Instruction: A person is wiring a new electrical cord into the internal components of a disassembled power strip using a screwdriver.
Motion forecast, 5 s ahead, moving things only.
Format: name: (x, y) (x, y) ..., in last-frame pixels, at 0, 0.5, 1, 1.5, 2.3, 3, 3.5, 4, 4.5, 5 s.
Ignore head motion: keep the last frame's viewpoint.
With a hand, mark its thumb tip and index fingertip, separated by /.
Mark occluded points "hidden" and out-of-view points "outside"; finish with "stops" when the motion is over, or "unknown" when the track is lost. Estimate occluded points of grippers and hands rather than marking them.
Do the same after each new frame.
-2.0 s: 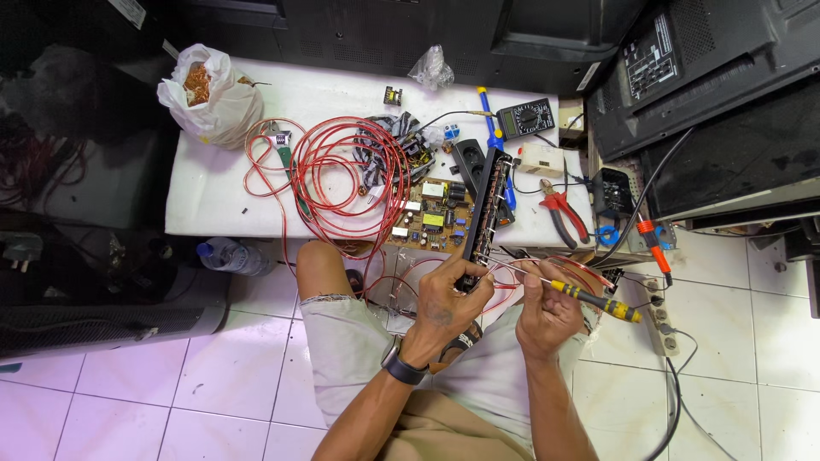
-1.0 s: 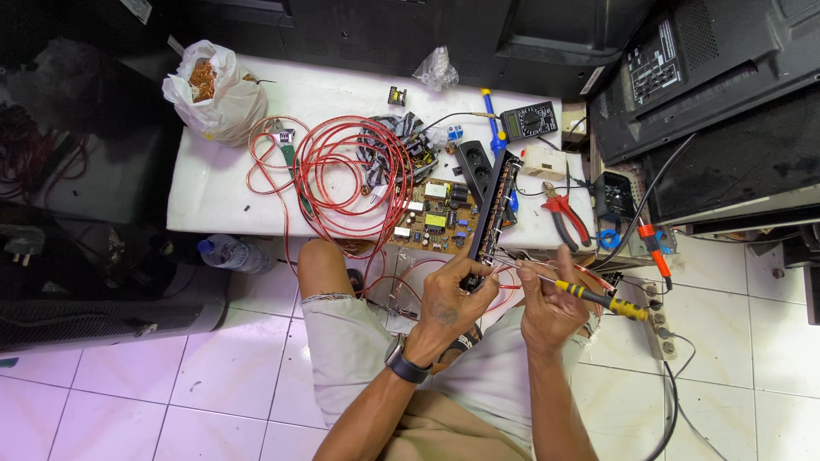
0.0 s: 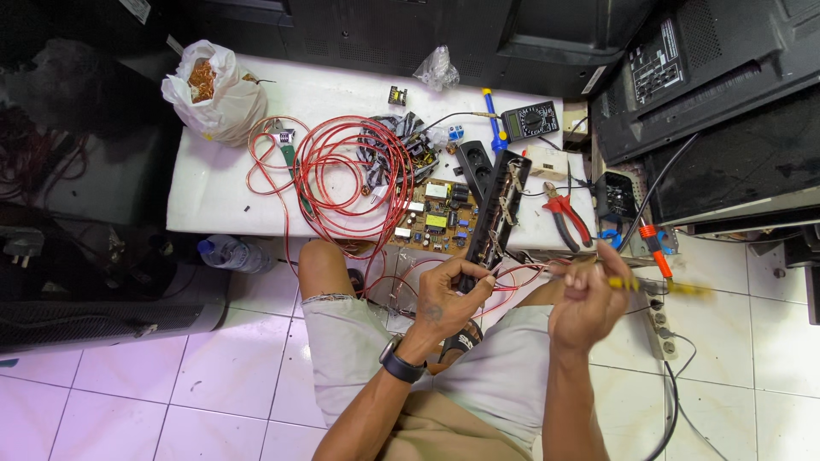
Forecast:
opened black power strip half with metal contacts: (497, 218) (527, 224) (532, 223) (536, 223) (532, 226) stops
yellow and black screwdriver: (621, 283) (562, 254) (572, 262) (575, 259) (575, 261) (575, 259) (571, 257) (567, 255) (555, 249) (564, 255)
red electrical cord: (507, 287) (500, 302) (487, 292) (489, 298) (489, 298) (486, 300) (488, 305) (486, 301) stops
left hand: (487, 278)/(487, 274) (491, 289)/(488, 285) (477, 279)/(478, 271) (480, 283)/(481, 278) (473, 280)/(478, 277) (471, 282)/(480, 280) (474, 285)/(486, 281) (477, 294)/(488, 294) (478, 310)/(488, 300) (472, 299)/(482, 290)
right hand: (597, 266)/(604, 241) (525, 252)/(519, 258) (533, 253)/(529, 257) (537, 251)/(534, 262) (532, 255)/(529, 263) (529, 258)/(526, 260) (532, 258)/(529, 268) (533, 255)/(532, 263) (528, 256)/(502, 242) (528, 258)/(532, 263)

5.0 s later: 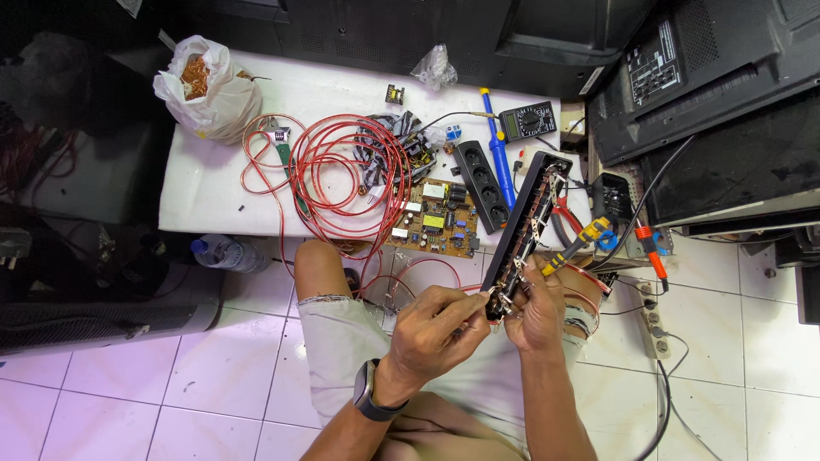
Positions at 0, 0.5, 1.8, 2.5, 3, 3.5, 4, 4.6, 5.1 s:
opened black power strip half with metal contacts: (528, 233) (525, 232) (531, 231) (527, 232) (523, 228) (516, 227) (514, 226) (508, 228) (496, 220)
yellow and black screwdriver: (562, 257) (567, 259) (576, 267) (572, 268) (571, 263) (563, 258) (557, 256) (594, 266) (571, 310)
left hand: (471, 304)/(482, 295) (467, 301)/(473, 289) (468, 291)/(481, 282) (463, 291)/(481, 285) (465, 282)/(477, 276) (468, 282)/(476, 274) (465, 276)/(475, 269) (465, 274)/(472, 265) (459, 274)/(464, 266)
right hand: (527, 261)/(530, 266) (527, 262)/(533, 263) (531, 264)/(533, 272) (526, 265)/(524, 273) (524, 261)/(521, 269) (520, 258)/(515, 264) (515, 257)/(511, 261) (593, 277)/(594, 249) (601, 341)/(616, 288)

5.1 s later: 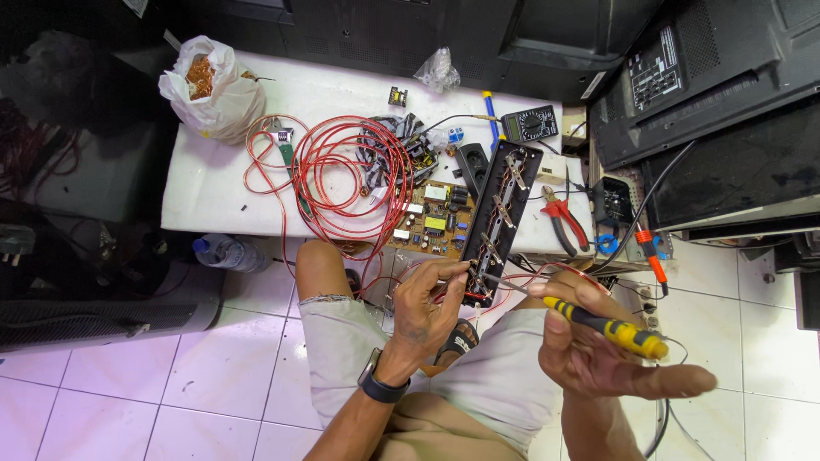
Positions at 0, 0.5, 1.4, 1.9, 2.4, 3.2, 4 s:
opened black power strip half with metal contacts: (498, 223) (495, 224) (492, 226) (514, 232) (554, 234) (504, 205) (489, 218)
yellow and black screwdriver: (573, 312) (556, 305) (526, 311) (561, 319) (612, 326) (576, 312) (598, 351)
red electrical cord: (477, 296) (474, 299) (479, 298) (497, 300) (530, 306) (505, 282) (520, 288)
left hand: (461, 276)/(466, 268) (459, 279)/(464, 270) (463, 281)/(466, 272) (484, 284)/(484, 274) (515, 286)/(521, 276) (490, 267)/(479, 235) (490, 287)/(496, 239)
right hand: (602, 343)/(617, 291) (544, 305)/(633, 350) (527, 341)/(560, 345) (576, 371)/(602, 351) (621, 364)/(666, 379) (606, 352)/(617, 343) (633, 398)/(651, 391)

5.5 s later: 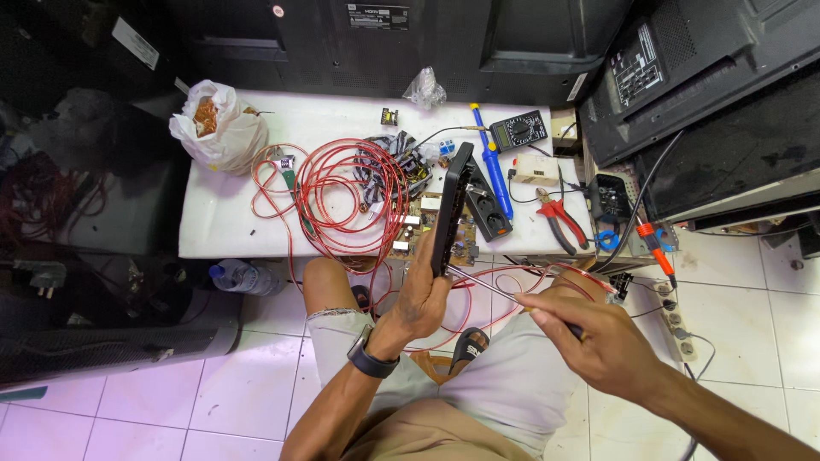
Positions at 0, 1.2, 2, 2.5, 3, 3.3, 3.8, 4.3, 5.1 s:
opened black power strip half with metal contacts: (451, 211) (439, 199) (457, 207) (421, 201) (414, 204) (415, 205) (439, 205) (442, 203) (446, 201)
yellow and black screwdriver: (519, 301) (497, 277) (494, 273) (492, 263) (496, 271) (500, 263) (502, 262) (507, 261) (509, 260)
red electrical cord: (471, 282) (458, 280) (469, 279) (455, 288) (465, 272) (462, 284) (467, 293) stops
left hand: (440, 272)/(457, 229) (433, 265)/(433, 204) (450, 268)/(449, 205) (436, 255)/(436, 205) (433, 254)/(446, 221) (428, 248)/(435, 214) (463, 270)/(447, 209) (460, 273)/(438, 204) (451, 273)/(447, 206)
right hand: (537, 318)/(517, 294) (520, 292)/(498, 279) (514, 290)/(485, 271) (497, 290)/(485, 260) (455, 274)/(477, 260) (466, 263)/(477, 256) (469, 265)/(479, 255) (483, 266)/(479, 262) (474, 258)/(481, 247)

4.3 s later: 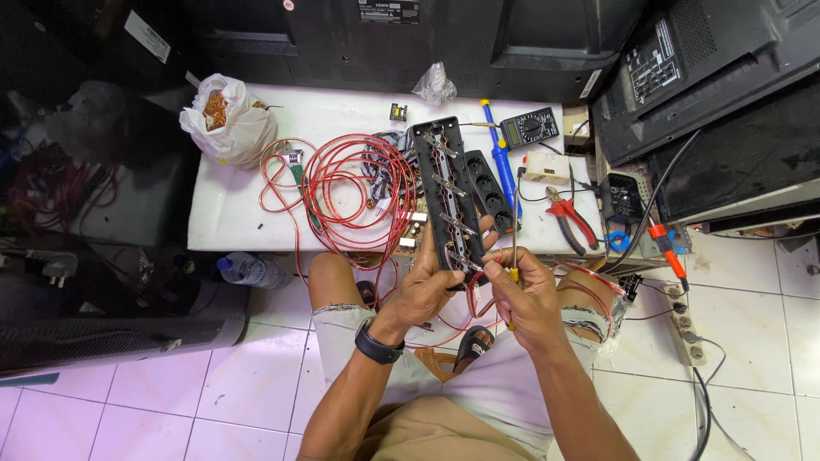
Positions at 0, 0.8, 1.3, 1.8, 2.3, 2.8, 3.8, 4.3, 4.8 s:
opened black power strip half with metal contacts: (450, 202) (455, 200) (468, 205) (463, 198) (471, 203) (472, 203) (473, 198) (461, 188) (453, 190)
yellow and black screwdriver: (515, 262) (518, 261) (519, 257) (532, 256) (537, 250) (523, 253) (524, 273) (523, 272) (537, 282)
red electrical cord: (471, 297) (469, 299) (471, 299) (470, 299) (475, 299) (476, 298) (480, 273) (479, 291) (466, 308)
left hand: (467, 274)/(446, 203) (458, 273)/(456, 205) (456, 278)/(453, 209) (456, 268)/(449, 204) (461, 273)/(459, 208) (459, 271)/(459, 207) (484, 280)/(468, 232) (484, 271)/(466, 227) (475, 269)/(460, 227)
right hand: (490, 266)/(487, 262) (482, 259)/(488, 248) (488, 253)/(490, 240) (489, 254)/(508, 230) (489, 255)/(523, 230) (487, 249)/(498, 234) (489, 266)/(491, 257) (501, 268)/(499, 267) (505, 268)/(508, 252)

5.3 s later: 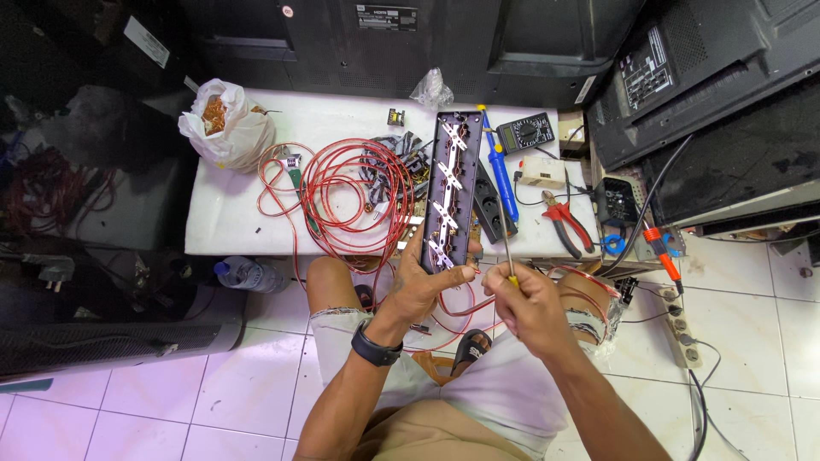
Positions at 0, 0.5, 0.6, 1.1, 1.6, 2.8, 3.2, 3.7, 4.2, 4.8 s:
opened black power strip half with metal contacts: (451, 195) (451, 204) (452, 205) (440, 198) (439, 200) (445, 200) (432, 198) (438, 203) stops
yellow and black screwdriver: (512, 275) (516, 269) (512, 265) (503, 272) (507, 266) (510, 269) (499, 229) (512, 279) stops
red electrical cord: (464, 312) (463, 260) (464, 257) (461, 258) (461, 257) (465, 260) (462, 300) (469, 292) stops
left hand: (473, 272)/(457, 232) (457, 258)/(454, 240) (452, 259)/(453, 242) (454, 254)/(447, 231) (456, 254)/(445, 232) (458, 257)/(451, 236) (460, 266)/(440, 228) stops
right hand: (496, 276)/(488, 292) (482, 260)/(489, 242) (479, 256)/(486, 240) (473, 258)/(474, 251) (492, 253)/(477, 262) (473, 263)/(470, 245) (524, 274)/(508, 234) (540, 311)/(519, 277) (534, 302)/(515, 276) (535, 303)/(515, 281)

